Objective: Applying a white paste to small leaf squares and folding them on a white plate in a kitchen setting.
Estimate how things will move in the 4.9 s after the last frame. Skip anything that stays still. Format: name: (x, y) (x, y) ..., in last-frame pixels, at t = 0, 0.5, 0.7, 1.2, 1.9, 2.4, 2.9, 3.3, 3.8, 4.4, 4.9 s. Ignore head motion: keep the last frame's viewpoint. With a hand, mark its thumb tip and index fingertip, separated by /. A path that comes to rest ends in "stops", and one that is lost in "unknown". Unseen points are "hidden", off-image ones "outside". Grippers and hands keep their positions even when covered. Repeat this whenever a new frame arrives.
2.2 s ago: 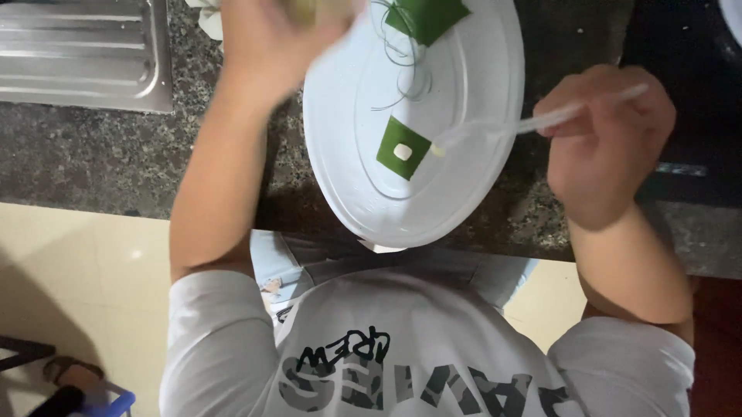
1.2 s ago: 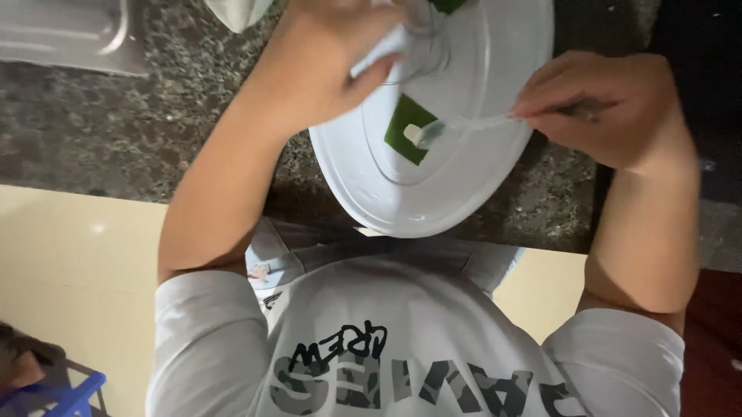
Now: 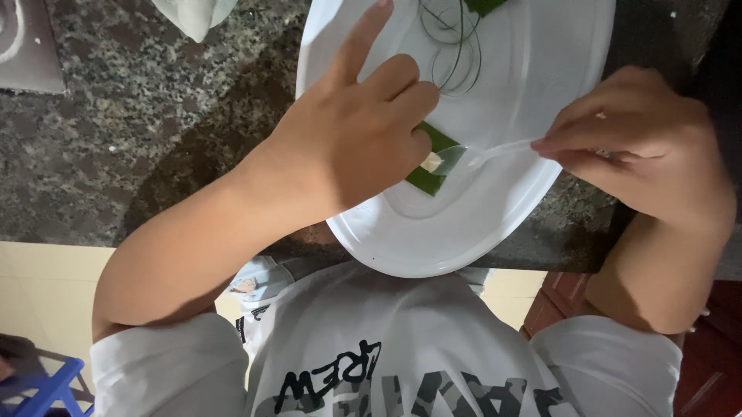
clear plastic spoon: (508, 148) (507, 149) (508, 148) (514, 144) (528, 155) (529, 145) (530, 145) (541, 130) (570, 163) (545, 141) (516, 116)
green leaf square with white paste: (432, 161) (432, 161) (432, 161) (432, 161) (432, 161) (432, 161) (432, 161) (432, 161) (429, 176) (456, 154) (475, 146)
left hand: (395, 96)/(375, 151) (387, 98)/(375, 157) (393, 97)/(375, 152) (397, 101)/(374, 152) (384, 97)/(372, 157) (402, 99)/(373, 155) (417, 103)/(377, 150) (400, 114)/(397, 141) (409, 179)/(402, 177) (438, 167)/(438, 167) (459, 151)/(492, 133)
right hand: (541, 140)/(542, 146) (541, 140)/(550, 141) (539, 139)/(546, 140) (553, 132)/(561, 133) (572, 142)/(577, 142) (577, 128)/(574, 123) (581, 133)/(577, 134) (554, 131)/(578, 140) (591, 156)/(613, 171) (524, 197)/(531, 163) (520, 143)/(528, 135)

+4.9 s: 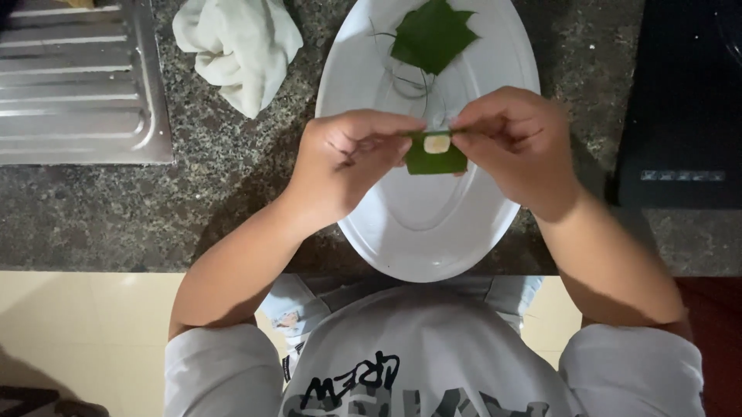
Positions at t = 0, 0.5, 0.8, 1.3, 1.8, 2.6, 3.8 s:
green leaf square with white paste: (436, 151) (433, 161) (434, 151) (431, 151) (432, 154) (430, 137) (434, 139)
left hand: (406, 143)/(420, 127) (405, 155)/(412, 147) (408, 149)/(415, 136) (409, 141)/(422, 137) (403, 138)/(424, 140) (400, 137)/(415, 116) (416, 159)/(424, 125)
right hand: (452, 136)/(455, 129) (477, 144)/(454, 144) (452, 136)/(444, 112) (446, 134)/(448, 136) (447, 136)/(458, 137) (444, 146)/(449, 139) (450, 140)/(485, 132)

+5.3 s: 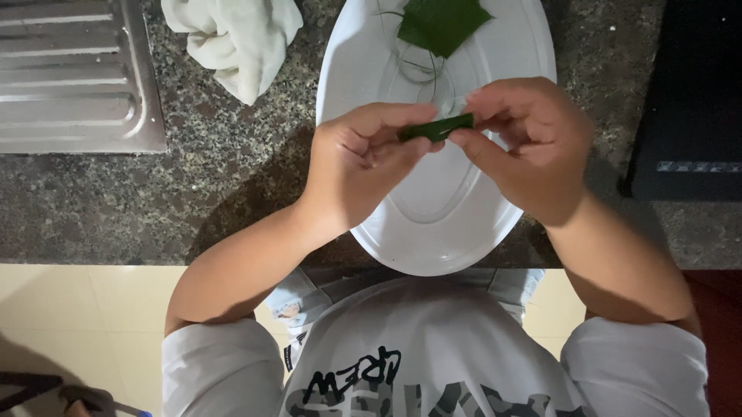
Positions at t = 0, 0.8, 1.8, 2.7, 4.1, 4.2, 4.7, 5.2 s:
green leaf square with white paste: (437, 127) (441, 129) (426, 128) (335, 86) (384, 141) (380, 148) (418, 151) (408, 135)
thin green tying strip: hidden hidden hidden hidden hidden (432, 148) (421, 144) (411, 132)
left hand: (426, 147)/(431, 111) (432, 154)/(435, 106) (421, 149)/(433, 122) (325, 94)/(330, 63) (365, 156)/(392, 120) (362, 161)/(399, 127) (404, 160)/(412, 111) (392, 144)/(408, 122)
right hand: (453, 131)/(476, 105) (464, 122)/(478, 79) (481, 118)/(484, 90) (387, 79)/(407, 104) (486, 96)/(475, 99) (472, 121)/(470, 127) (447, 128)/(435, 136) (422, 134)/(433, 125)

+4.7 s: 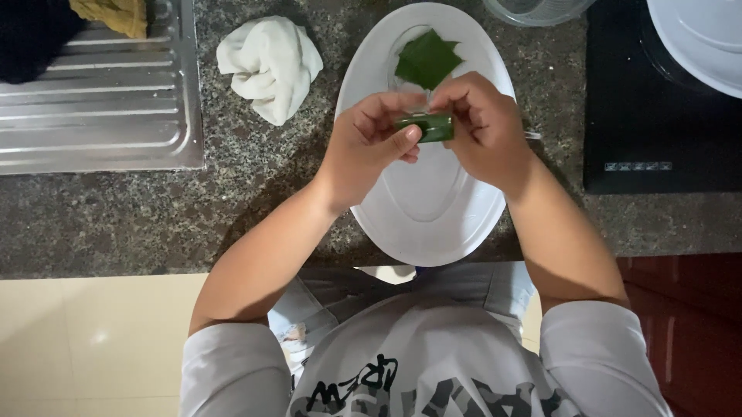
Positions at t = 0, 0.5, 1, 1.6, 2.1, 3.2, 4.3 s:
green leaf square with white paste: (425, 127) (418, 117) (391, 93) (404, 135) (408, 110) (400, 96) (414, 101)
thin green tying strip: (428, 122) (420, 115) (421, 132) (423, 151) (417, 128) (399, 128) (408, 118)
left hand: (417, 132)/(419, 101) (407, 122)/(417, 110) (387, 100)/(380, 74) (427, 143)/(412, 78) (401, 117)/(400, 88) (384, 117)/(394, 100) (399, 122)/(412, 108)
right hand: (446, 110)/(438, 112) (427, 118)/(436, 107) (427, 124)/(441, 97) (414, 130)/(419, 128) (454, 79)/(468, 95) (410, 132)/(406, 141) (406, 129)/(406, 124)

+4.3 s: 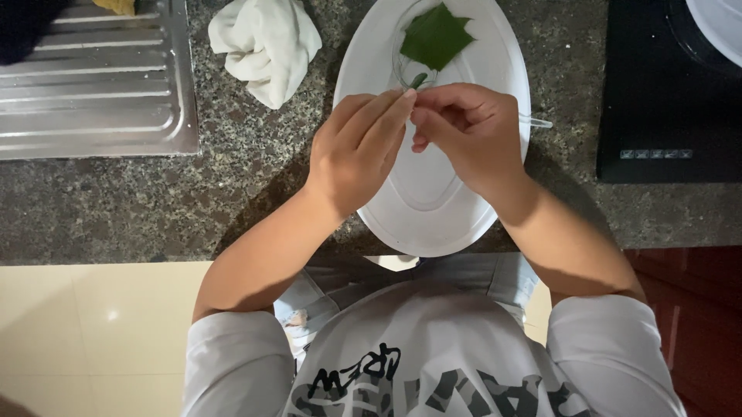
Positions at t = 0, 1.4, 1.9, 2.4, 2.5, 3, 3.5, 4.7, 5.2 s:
green leaf square with white paste: (416, 83) (424, 86) (423, 90) (416, 100) (413, 103) (411, 100) (414, 101) (423, 103) (429, 96)
thin green tying strip: (410, 102) hidden hidden hidden hidden (395, 91) (395, 89) (401, 89) hidden
left hand: (400, 106)/(414, 91) (418, 119)/(419, 104) (408, 116)/(414, 119) (387, 97)/(393, 102) (377, 92)/(381, 106) (380, 88)/(385, 95) (362, 80)/(385, 97) (403, 103)/(407, 102) (402, 98)/(406, 79)
right hand: (408, 114)/(408, 108) (428, 106)/(438, 71) (428, 112)/(443, 81) (431, 105)/(432, 109) (432, 106)/(430, 109) (419, 104)/(426, 74) (424, 102)/(433, 99) (421, 110)/(425, 105) (430, 98)/(433, 98)

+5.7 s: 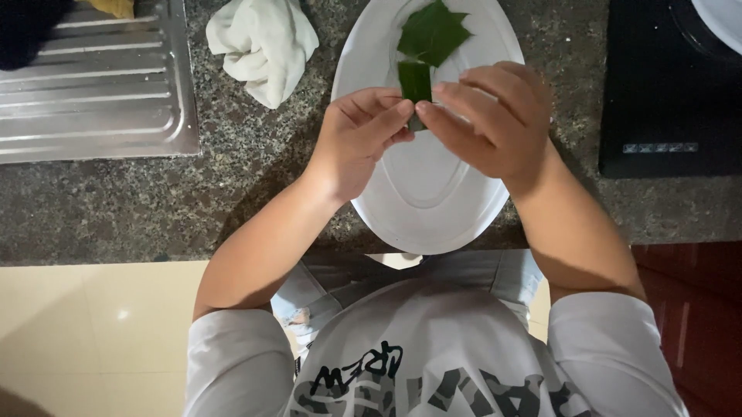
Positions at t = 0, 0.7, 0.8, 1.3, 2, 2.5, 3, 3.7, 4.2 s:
green leaf square with white paste: (415, 93) (413, 93) (416, 94) (437, 78) (439, 74) (393, 87) (413, 109) (417, 109) (418, 115)
thin green tying strip: hidden hidden hidden hidden hidden (401, 89) (413, 99) (417, 100) (409, 87)
left hand: (405, 107)/(413, 101) (404, 108)/(406, 100) (408, 110)/(412, 94) (320, 60)/(335, 74) (405, 103)/(422, 86) (374, 84)/(379, 111) (399, 97)/(401, 121) (401, 103)/(420, 93) (405, 99)/(413, 87)
right hand: (423, 103)/(419, 108) (424, 101)/(427, 106) (425, 102)/(426, 105) (447, 80)/(450, 90) (450, 75)/(453, 81) (463, 64)/(440, 63) (418, 109)/(428, 111) (418, 93)/(426, 98) (417, 98)/(426, 95)

